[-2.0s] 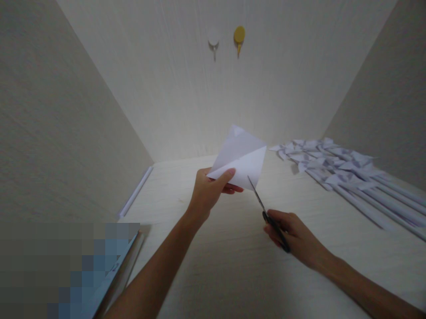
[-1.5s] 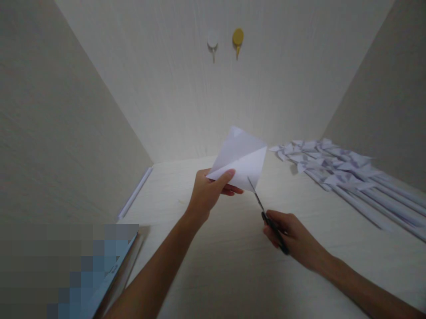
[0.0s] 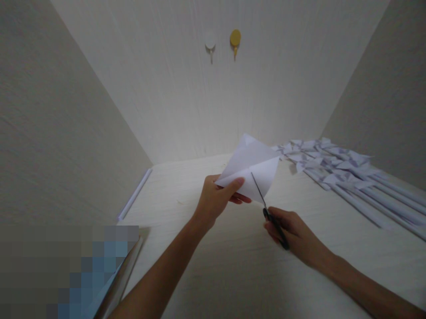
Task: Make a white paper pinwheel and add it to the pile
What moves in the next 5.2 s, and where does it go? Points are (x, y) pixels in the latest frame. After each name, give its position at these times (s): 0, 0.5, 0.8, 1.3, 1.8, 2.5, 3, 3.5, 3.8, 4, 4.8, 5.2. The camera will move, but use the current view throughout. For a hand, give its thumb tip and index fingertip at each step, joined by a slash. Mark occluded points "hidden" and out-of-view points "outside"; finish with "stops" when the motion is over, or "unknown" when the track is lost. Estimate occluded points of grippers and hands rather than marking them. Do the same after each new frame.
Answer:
white paper square: (250, 167) (242, 175) (231, 189) (222, 161) (230, 159) (237, 160) (238, 161) (239, 162) (238, 162) (238, 162) (244, 167) (249, 171)
black-handled scissors: (268, 212) (265, 215) (261, 224) (265, 211) (263, 214) (262, 215) (262, 215) (262, 216) (264, 216) stops
left hand: (246, 178)/(245, 186) (233, 184)/(233, 184) (229, 193)/(229, 190) (226, 171)/(222, 172) (237, 175)/(233, 175) (241, 180)/(237, 176) (242, 180)/(238, 178) (243, 181)/(238, 180) (243, 181)/(238, 179) (243, 181)/(238, 179) (247, 186)/(245, 191) (252, 190)/(249, 195)
right hand: (260, 222)/(275, 233) (259, 226)/(275, 236) (258, 238)/(271, 243) (262, 222)/(265, 229) (257, 226)/(262, 232) (257, 226)/(262, 233) (257, 227)/(261, 233) (257, 227)/(266, 234) (258, 227)/(271, 234) (258, 227)/(274, 236) (258, 226)/(273, 234) (260, 225)/(272, 233)

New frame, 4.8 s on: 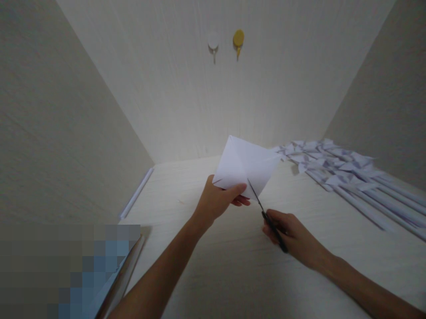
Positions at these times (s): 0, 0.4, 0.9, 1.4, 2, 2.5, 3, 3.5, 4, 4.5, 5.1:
white paper square: (244, 167) (250, 171) (247, 172) (247, 171) (246, 173) (231, 162) (246, 182) (246, 186) (241, 186) (233, 184) (235, 184)
black-handled scissors: (265, 214) (266, 214) (265, 214) (266, 213) (266, 213) (262, 217) (288, 192) (282, 191) (277, 190) (271, 195) (273, 196)
left hand: (247, 186)/(245, 191) (252, 191)/(250, 196) (251, 190)/(249, 195) (251, 190)/(249, 194) (251, 190)/(249, 195) (239, 178)/(237, 181) (251, 197)/(250, 205) (250, 200)/(250, 210) (252, 199)/(247, 194) (246, 195)/(240, 191) (246, 195)/(241, 194)
right hand: (258, 227)/(273, 235) (260, 226)/(272, 233) (259, 225)/(276, 235) (258, 225)/(275, 235) (259, 224)/(277, 234) (257, 228)/(272, 236) (265, 200)/(270, 200) (260, 201)/(269, 201) (256, 203)/(264, 202) (250, 213)/(257, 207) (250, 212)/(259, 207)

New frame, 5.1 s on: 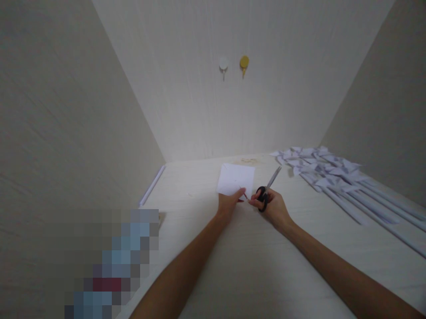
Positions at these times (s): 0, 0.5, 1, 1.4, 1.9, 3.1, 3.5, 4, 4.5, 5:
white paper square: (236, 180) (238, 180) (240, 180) (239, 180) (241, 180) (231, 178) (219, 175) stops
black-handled scissors: (267, 190) (268, 190) (269, 188) (268, 189) (268, 189) (268, 186) (256, 198) (256, 202) stops
left hand: (245, 189)/(241, 188) (247, 190)/(244, 188) (248, 191)/(244, 186) (248, 191)/(244, 186) (249, 191)/(245, 187) (246, 190)/(245, 191) (234, 183)/(234, 184) stops
right hand: (248, 202)/(256, 199) (249, 200)/(257, 198) (249, 197)/(257, 197) (249, 196)/(257, 196) (249, 197)/(258, 197) (251, 194)/(257, 197) (252, 206)/(265, 209) (253, 209)/(267, 213) stops

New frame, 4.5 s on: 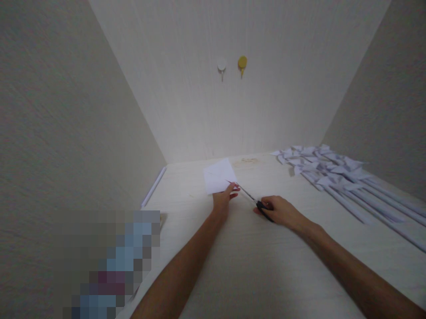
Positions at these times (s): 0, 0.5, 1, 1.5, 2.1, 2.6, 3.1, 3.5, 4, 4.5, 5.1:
white paper square: (220, 175) (221, 176) (221, 176) (221, 175) (220, 177) (226, 177) (243, 183) stops
black-handled scissors: (256, 202) (256, 202) (256, 202) (256, 202) (257, 203) (267, 186) (273, 183) stops
left hand: (235, 183)/(234, 184) (235, 183)/(234, 184) (235, 184)/(235, 185) (235, 184)/(234, 185) (232, 182)/(232, 183) (240, 185)/(239, 187) (256, 199)/(254, 197) (259, 202)/(255, 194) (259, 203)/(256, 194) (257, 200)/(254, 197) (259, 202)/(255, 191)
right hand: (254, 209)/(267, 214) (254, 209)/(268, 214) (253, 209)/(266, 215) (254, 208)/(265, 215) (254, 210)/(267, 215) (255, 194)/(261, 197) (256, 194)/(263, 193) stops

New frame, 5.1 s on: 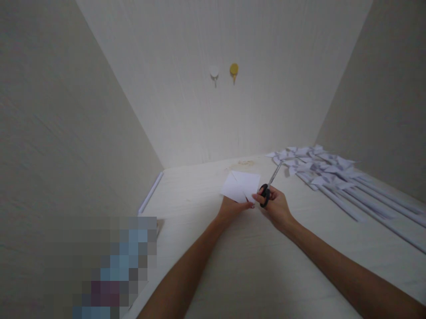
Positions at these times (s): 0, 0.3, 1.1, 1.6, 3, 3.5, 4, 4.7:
white paper square: (241, 186) (240, 186) (245, 190) (242, 181) (236, 181) (230, 183) (233, 184) (235, 183)
left hand: (255, 205)/(251, 193) (256, 206)/(251, 193) (242, 195)/(242, 192) (245, 194)/(244, 191) (246, 192)/(242, 186) (242, 191)/(238, 186) (245, 192)/(241, 187) (246, 194)/(242, 188)
right hand: (252, 195)/(260, 195) (251, 196)/(259, 196) (258, 190)/(265, 191) (252, 195)/(259, 195) (249, 199)/(255, 199) stops

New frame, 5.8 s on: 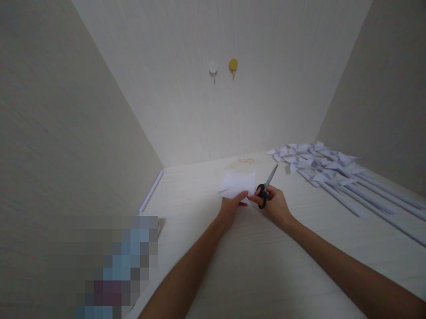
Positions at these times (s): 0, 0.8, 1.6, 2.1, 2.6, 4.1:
white paper square: (238, 185) (217, 184) (216, 185) (216, 185) (212, 185) (238, 185)
black-handled scissors: (266, 187) (252, 205) (252, 207) (252, 207) (253, 199) (265, 185)
left hand: (247, 192)/(245, 190) (226, 182)/(229, 184) (227, 183)/(229, 184) (226, 182)/(229, 183) (223, 182)/(226, 184) (249, 194)/(249, 196)
right hand: (248, 197)/(258, 196) (247, 213)/(261, 219) (247, 214)/(262, 220) (246, 212)/(263, 221) (254, 216)/(256, 213) (251, 197)/(257, 197)

